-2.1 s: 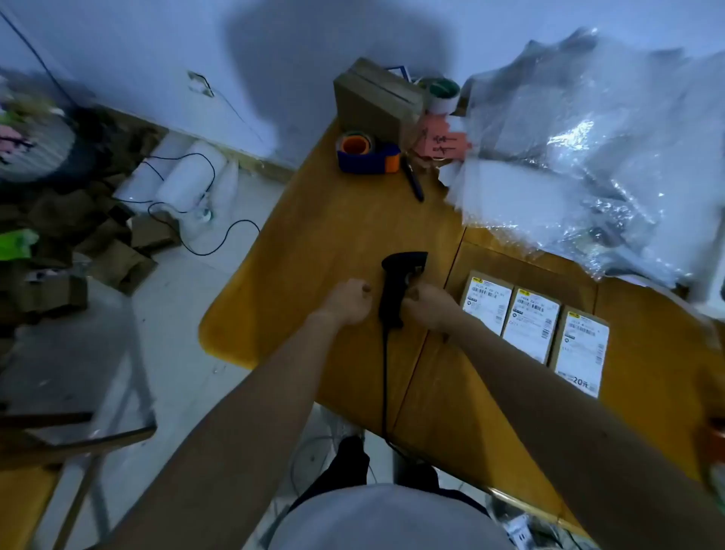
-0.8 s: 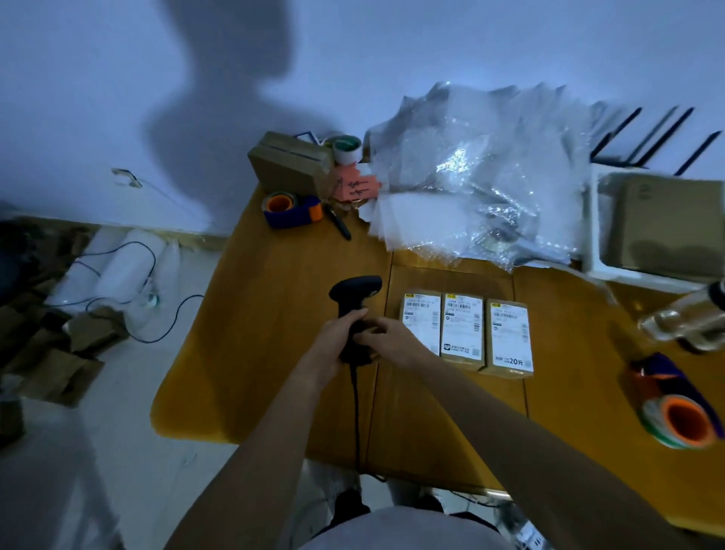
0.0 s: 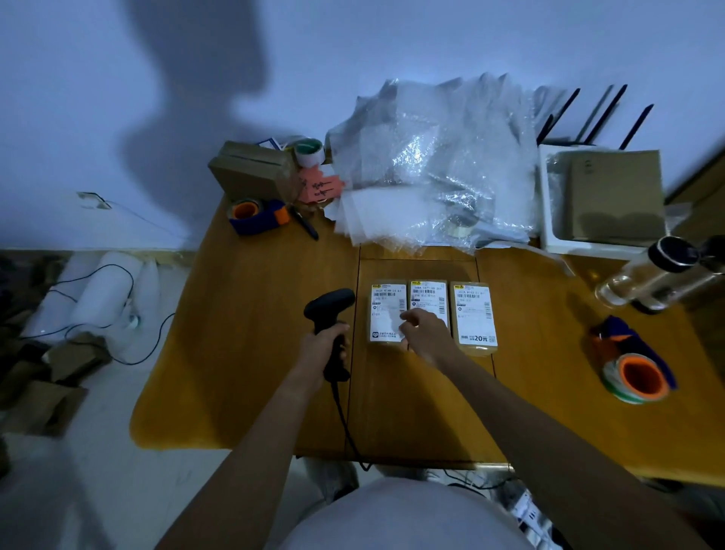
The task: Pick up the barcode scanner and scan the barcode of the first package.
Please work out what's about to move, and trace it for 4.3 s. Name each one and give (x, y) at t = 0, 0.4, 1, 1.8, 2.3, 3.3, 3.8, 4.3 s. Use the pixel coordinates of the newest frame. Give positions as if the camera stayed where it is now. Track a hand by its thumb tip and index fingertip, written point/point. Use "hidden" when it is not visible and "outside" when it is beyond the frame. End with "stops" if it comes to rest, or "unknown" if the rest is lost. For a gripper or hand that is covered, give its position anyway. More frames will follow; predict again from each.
black corded barcode scanner: (330, 325) (333, 325) (345, 327) (303, 340) (307, 331) (337, 323) (347, 333) (344, 296)
small cardboard package with white label: (389, 313) (389, 313) (389, 313) (352, 323) (351, 310) (395, 300) (408, 316) (428, 296)
left hand: (350, 330)/(348, 334) (353, 328)/(349, 330) (361, 329)/(357, 331) (324, 340)/(316, 343) (330, 329)/(325, 331) (359, 329)/(363, 328) (369, 338)/(370, 340) (370, 298)/(370, 307)
right hand: (402, 324)/(401, 316) (400, 327)/(403, 328) (399, 329)/(402, 338) (365, 337)/(367, 341) (363, 317)/(373, 313) (402, 333)/(408, 308) (398, 337)/(417, 321) (417, 316)/(436, 300)

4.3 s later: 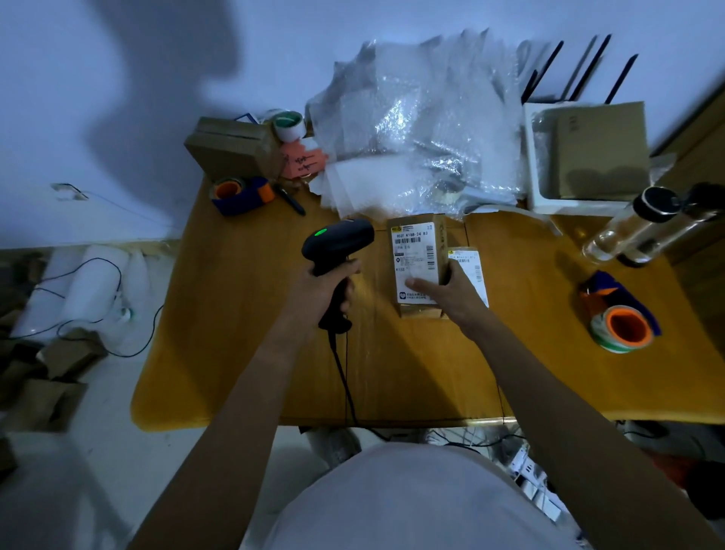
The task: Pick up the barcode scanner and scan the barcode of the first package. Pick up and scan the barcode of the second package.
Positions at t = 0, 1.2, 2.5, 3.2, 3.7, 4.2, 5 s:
black corded barcode scanner: (333, 264) (347, 262) (298, 292) (298, 292) (305, 292) (313, 289) (324, 292)
small cardboard package with white label: (418, 262) (434, 237) (362, 279) (361, 282) (366, 283) stops
left hand: (359, 264)/(360, 273) (376, 265)/(367, 278) (325, 288)/(321, 303) (325, 287)/(321, 301) (330, 288)/(326, 302) (339, 286)/(335, 299) (350, 292)/(344, 305)
right hand: (408, 281)/(426, 265) (415, 257)/(444, 237) (362, 302)/(370, 302) (359, 298)/(364, 299) (365, 301)/(370, 303) (380, 320)/(384, 322) (401, 296)/(433, 265)

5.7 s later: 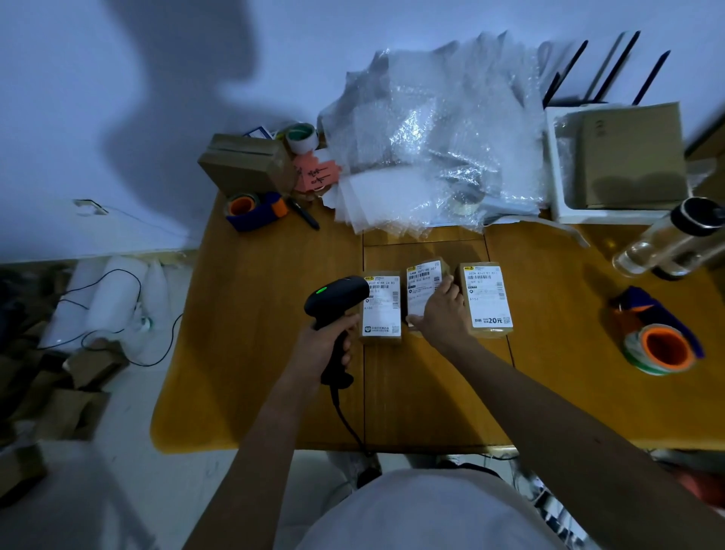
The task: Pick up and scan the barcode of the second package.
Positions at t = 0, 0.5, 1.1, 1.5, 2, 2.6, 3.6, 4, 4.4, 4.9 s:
black corded barcode scanner: (333, 319) (335, 318) (339, 319) (341, 319) (351, 304) (362, 255) (365, 274) (365, 274) (363, 276) (343, 283)
small cardboard package with white label: (426, 291) (424, 292) (424, 296) (424, 297) (440, 282) (464, 244) (472, 234) (469, 237) (461, 242) (431, 294)
left hand: (361, 318)/(355, 332) (364, 318)/(357, 331) (365, 319)/(360, 332) (368, 319)/(362, 332) (378, 303)/(372, 316) (396, 257)/(389, 272) (399, 274)/(388, 291) (396, 277)/(387, 287) (393, 278)/(385, 289) (373, 282)/(366, 297)
right hand: (406, 317)/(454, 276) (405, 318)/(448, 278) (417, 305)/(450, 284) (421, 305)/(452, 291) (443, 292)/(454, 282) (463, 254)/(474, 247) (470, 246)/(482, 232) (465, 251)/(478, 238) (459, 249)/(466, 245) (440, 293)/(432, 300)

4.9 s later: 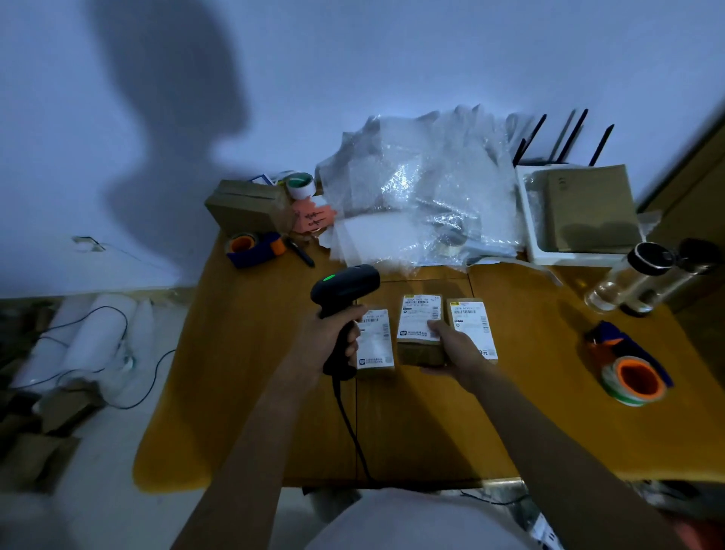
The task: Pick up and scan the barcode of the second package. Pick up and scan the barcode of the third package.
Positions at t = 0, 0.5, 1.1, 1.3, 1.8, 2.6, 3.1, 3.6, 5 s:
black corded barcode scanner: (341, 310) (338, 314) (352, 315) (355, 315) (372, 317) (374, 320) (375, 314) (366, 290) (363, 286)
small cardboard package with white label: (420, 324) (415, 329) (411, 338) stops
small cardboard package with label marked 20: (472, 330) (472, 330) (472, 330) (472, 330) (472, 330) (461, 330) (473, 336) (473, 273) (453, 254)
left hand: (368, 309)/(362, 323) (363, 313)/(360, 325) (378, 314)/(371, 322) (380, 314)/(375, 322) (397, 319)/(389, 330) (401, 323)/(392, 334) (401, 315)/(393, 326) (393, 291)/(385, 303) (392, 289)/(386, 299)
right hand: (428, 324)/(421, 331) (426, 338)/(424, 339) (425, 359)/(430, 360) (428, 361)/(426, 362) (446, 350)/(448, 363) (450, 347)/(491, 341) (459, 348)/(468, 355) (454, 295)/(466, 289) (439, 274)/(462, 256)

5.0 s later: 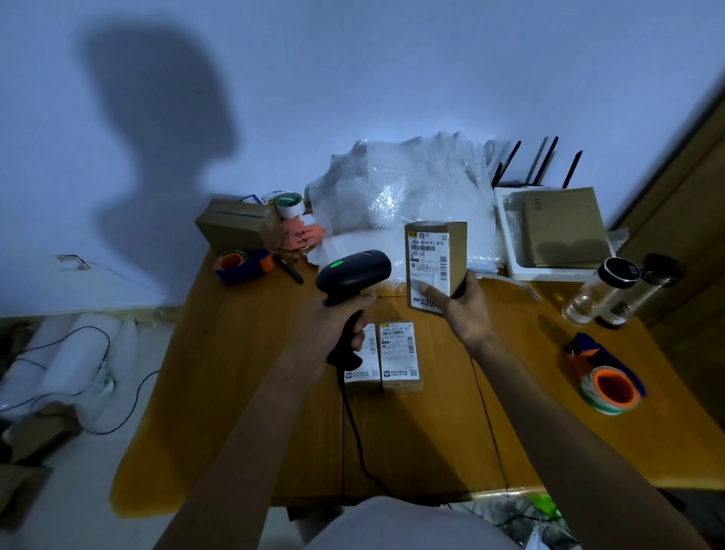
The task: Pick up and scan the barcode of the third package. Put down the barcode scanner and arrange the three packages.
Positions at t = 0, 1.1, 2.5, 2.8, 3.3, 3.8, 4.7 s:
black corded barcode scanner: (348, 297) (344, 318) (346, 333) (342, 335) (319, 343) (308, 352) (305, 349)
small cardboard package with label marked 20: (435, 268) (456, 327) (440, 354) stops
left hand: (375, 300)/(370, 309) (372, 319)/(362, 331) (375, 332)/(367, 343) (369, 333)/(362, 345) (343, 339)/(344, 350) (320, 356)/(326, 358) (302, 366)/(305, 365)
right hand: (421, 286)/(443, 270) (453, 335)/(461, 342) (447, 367)/(452, 356) (454, 366)/(464, 357) (425, 342)/(422, 344) (332, 366)/(333, 384) (311, 361)/(314, 368)

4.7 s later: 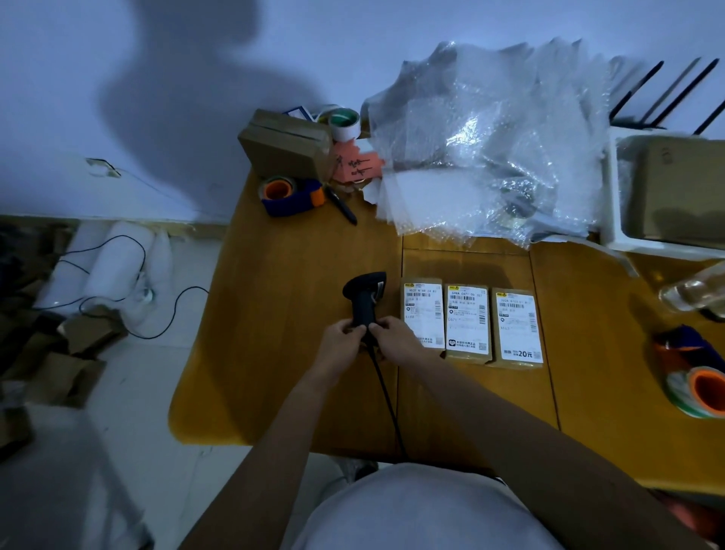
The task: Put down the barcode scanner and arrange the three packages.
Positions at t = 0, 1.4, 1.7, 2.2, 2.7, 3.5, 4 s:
small cardboard package with white label: (468, 322) (468, 322) (468, 322) (468, 322) (468, 322) (478, 318) (483, 317)
left hand: (363, 326)/(363, 322) (362, 332)/(353, 326) (371, 326)/(371, 323) (422, 336)/(386, 311) (435, 340)/(394, 305) (434, 344)/(417, 315) (436, 344)/(416, 319)
right hand: (372, 321)/(372, 326) (378, 343)/(381, 319) (419, 328)/(415, 317) (489, 338)/(510, 313) (494, 359)/(533, 328) (505, 353)/(542, 330) (512, 350)/(545, 326)

